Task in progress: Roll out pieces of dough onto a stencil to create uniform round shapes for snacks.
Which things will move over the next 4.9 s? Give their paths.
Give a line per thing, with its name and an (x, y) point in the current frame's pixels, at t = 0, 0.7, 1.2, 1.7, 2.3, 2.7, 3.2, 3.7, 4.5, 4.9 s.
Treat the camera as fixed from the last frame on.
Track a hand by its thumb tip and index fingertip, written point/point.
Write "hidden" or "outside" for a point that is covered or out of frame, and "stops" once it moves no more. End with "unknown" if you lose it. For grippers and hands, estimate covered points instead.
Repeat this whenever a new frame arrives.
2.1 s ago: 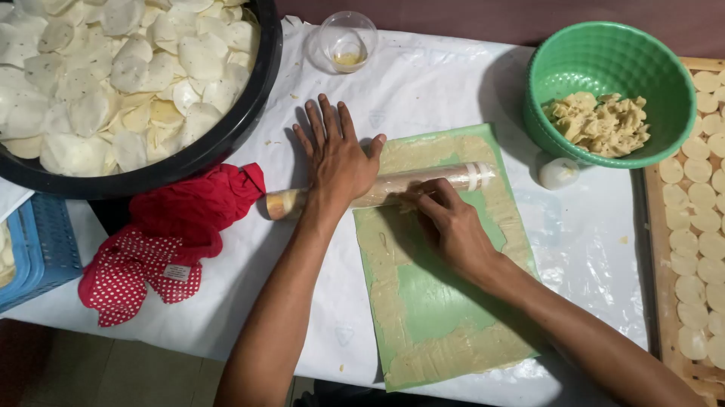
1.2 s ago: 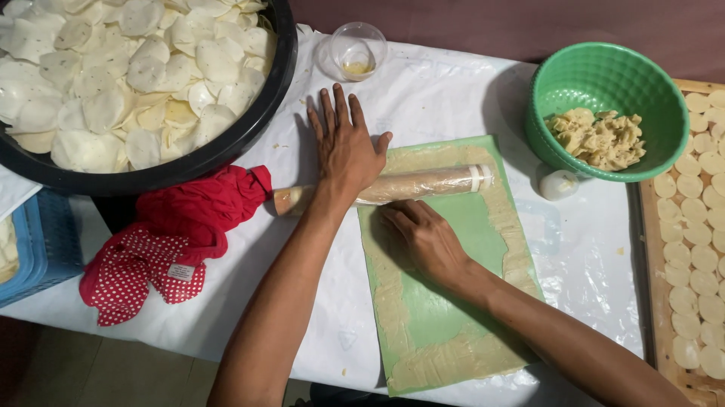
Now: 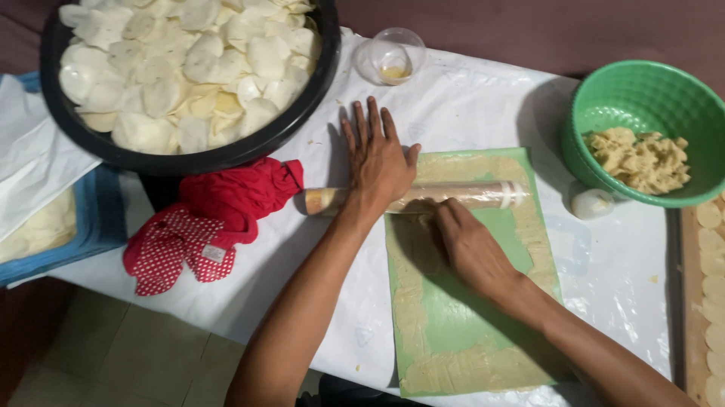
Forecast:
plastic-wrapped wooden rolling pin: (413, 198) (413, 210) (410, 207) (413, 236) (415, 258) (428, 282) (435, 290) (436, 289) (440, 326) (425, 264)
small piece of dough: (428, 214) (427, 239) (426, 260) (424, 261) hidden hidden hidden hidden hidden hidden
left hand: (420, 147)/(383, 112) (421, 164)/(383, 133) (425, 170)/(385, 138) (421, 227)/(397, 196) (420, 261)/(411, 240) (422, 281)/(400, 239) (431, 288)/(403, 250) (427, 287)/(406, 255) (449, 377)/(419, 321) (426, 223)/(385, 185)
right hand: (434, 232)/(434, 225) (446, 150)/(448, 156) (437, 273)/(428, 258) (429, 281)/(424, 267) (430, 217)/(445, 182) (444, 276)/(453, 229) (448, 290)/(458, 240) (455, 288)/(456, 243) (479, 367)/(473, 314) (637, 161)/(650, 139)

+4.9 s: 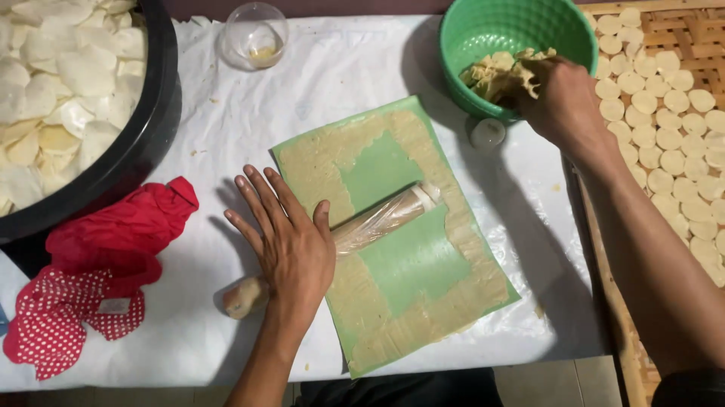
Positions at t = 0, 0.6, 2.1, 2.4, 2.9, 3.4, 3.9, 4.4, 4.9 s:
plastic-wrapped wooden rolling pin: (333, 246) (322, 222) (296, 162) (298, 169) (317, 192) (329, 201) (324, 182) (278, 177) (277, 176)
small piece of dough: (523, 77) (510, 76) (329, 167) hidden hidden hidden hidden hidden hidden
left hand: (324, 204)/(268, 174) (356, 242)/(322, 205) (290, 182)/(289, 152) (308, 184)/(293, 163) (323, 177)/(294, 151) (356, 202)/(320, 169) (334, 195)/(317, 163) (295, 186)/(279, 153) (294, 183)/(278, 151)
right hand: (520, 86)/(527, 61) (509, 81)/(522, 79) (342, 188)/(341, 179) (323, 99)/(332, 88) (334, 151)/(335, 102) (362, 183)/(365, 133) (447, 226)/(477, 178) (574, 80)/(582, 87) (558, 65)/(558, 51)

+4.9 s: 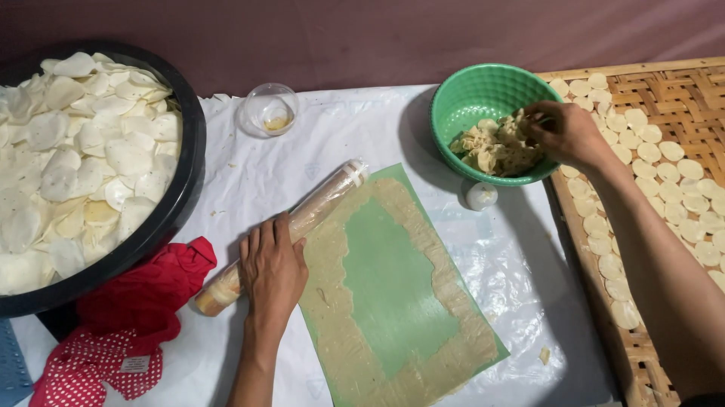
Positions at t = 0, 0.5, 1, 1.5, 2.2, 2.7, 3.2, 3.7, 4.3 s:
plastic-wrapped wooden rolling pin: (282, 237) (282, 229) (281, 229) (305, 228) (310, 231) (316, 238) (320, 258) (316, 235) (342, 286)
small strip of dough: (524, 120) (368, 203) (335, 232) (335, 240) (335, 246) (335, 246) (335, 246) (335, 246) hidden
left hand: (298, 243)/(283, 215) (298, 237)/(284, 213) (297, 236)/(283, 214) (313, 242)/(310, 209) (315, 191)/(290, 174) (325, 212)/(301, 191) (343, 250)/(311, 222) (322, 205)/(288, 180) (370, 325)/(341, 284)
right hand: (524, 129)/(523, 117) (379, 206)/(376, 192) (351, 246)/(345, 241) (350, 251)/(344, 248) (328, 176)/(341, 140) (342, 198)/(344, 162) (341, 212)/(348, 171) (326, 173)/(331, 142) (391, 292)/(384, 247)

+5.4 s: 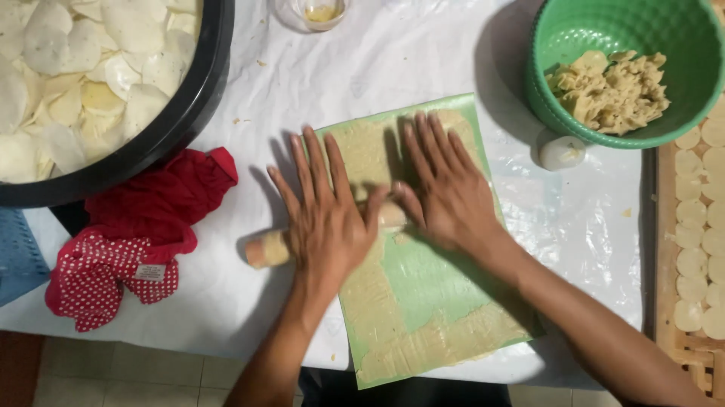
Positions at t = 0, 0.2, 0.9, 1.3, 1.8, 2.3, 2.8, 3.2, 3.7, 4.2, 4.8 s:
plastic-wrapped wooden rolling pin: (368, 222) (369, 242) (358, 186) (360, 182) (367, 166) (369, 167) (370, 171) (364, 181) (369, 234) (368, 229) (361, 185)
small piece of dough: hidden hidden hidden (634, 60) (411, 192) (392, 188) (394, 186) (396, 212) hidden hidden hidden
left hand: (386, 187)/(326, 137) (396, 230)/(349, 181) (366, 123)/(308, 85) (364, 119)/(307, 79) (354, 89)/(307, 54) (358, 95)/(311, 57) (358, 103)/(315, 64) (359, 118)/(319, 89) (380, 217)/(352, 179) (375, 210)/(342, 171) (346, 119)/(295, 87)
right hand: (393, 186)/(407, 122) (442, 231)/(451, 169) (619, 82)/(620, 92) (651, 75)/(636, 42) (411, 204)/(404, 188) (392, 199)/(392, 198) (390, 207)/(393, 187) (410, 115)/(412, 108) (413, 211)/(422, 158) (403, 209)/(420, 150) (592, 72)/(606, 50)

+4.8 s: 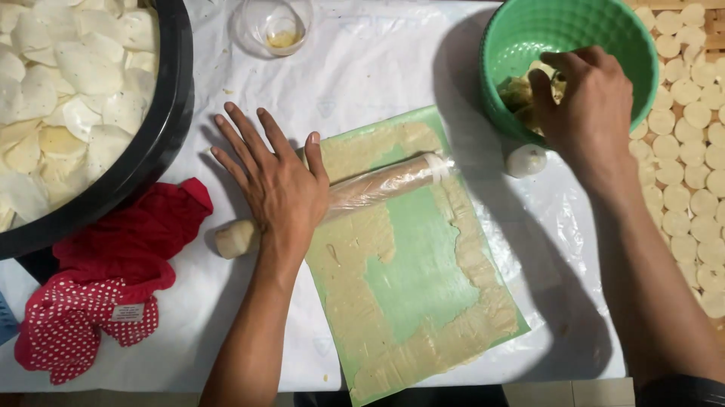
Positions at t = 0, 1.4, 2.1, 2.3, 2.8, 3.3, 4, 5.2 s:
plastic-wrapped wooden rolling pin: (335, 201) (334, 195) (337, 191) (338, 193) (341, 201) (338, 214) (350, 229) (350, 219)
small piece of dough: hidden (543, 79) (365, 228) (361, 230) (360, 228) (364, 229) hidden hidden
left hand: (313, 139)/(261, 113) (316, 142)/(264, 116) (315, 132)/(263, 109) (317, 135)/(264, 111) (328, 151)/(276, 128) (331, 174)/(288, 148) (347, 202)/(311, 171) (358, 186)/(319, 154)
right hand: (539, 77)/(549, 56) (562, 83)/(552, 63) (371, 228)/(369, 224) (359, 235)/(356, 238) (354, 247)/(356, 241) (381, 259)/(377, 245) (350, 179)/(355, 130) (539, 73)/(541, 68)

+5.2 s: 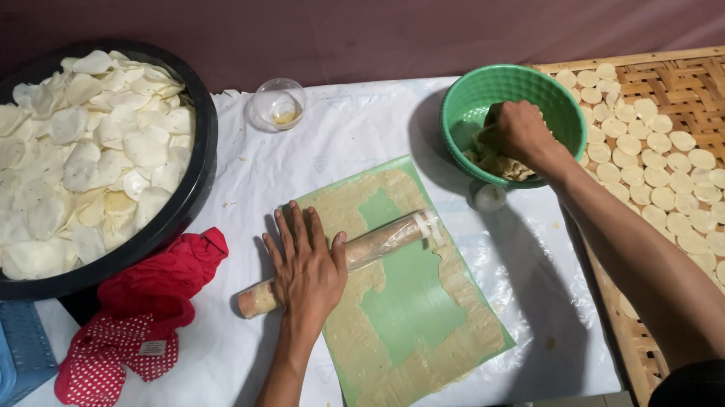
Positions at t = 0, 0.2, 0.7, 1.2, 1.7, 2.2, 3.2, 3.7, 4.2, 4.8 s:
plastic-wrapped wooden rolling pin: (338, 261) (334, 259) (331, 251) (328, 238) (280, 218) (271, 227) (318, 207) (320, 214) (328, 224) (334, 248)
small lump of dough: hidden hidden (544, 124) (442, 186) (374, 196) (370, 197) (352, 217) (352, 217) (352, 217) hidden
left hand: (342, 233)/(310, 210) (337, 226)/(304, 204) (324, 216)/(293, 194) (361, 250)/(341, 215) (307, 219)/(275, 204) (299, 224)/(273, 208) (331, 197)/(304, 181) (340, 183)/(314, 164) (340, 193)/(322, 171) (369, 247)/(340, 213)
right hand: (486, 136)/(488, 133) (493, 132)/(493, 125) (543, 130)/(538, 122) (440, 193)/(440, 173) (381, 201)/(384, 188) (381, 206)/(382, 196) (388, 173)/(399, 154) (348, 164)/(361, 135) (354, 181)/(362, 142) (373, 238)/(380, 195)

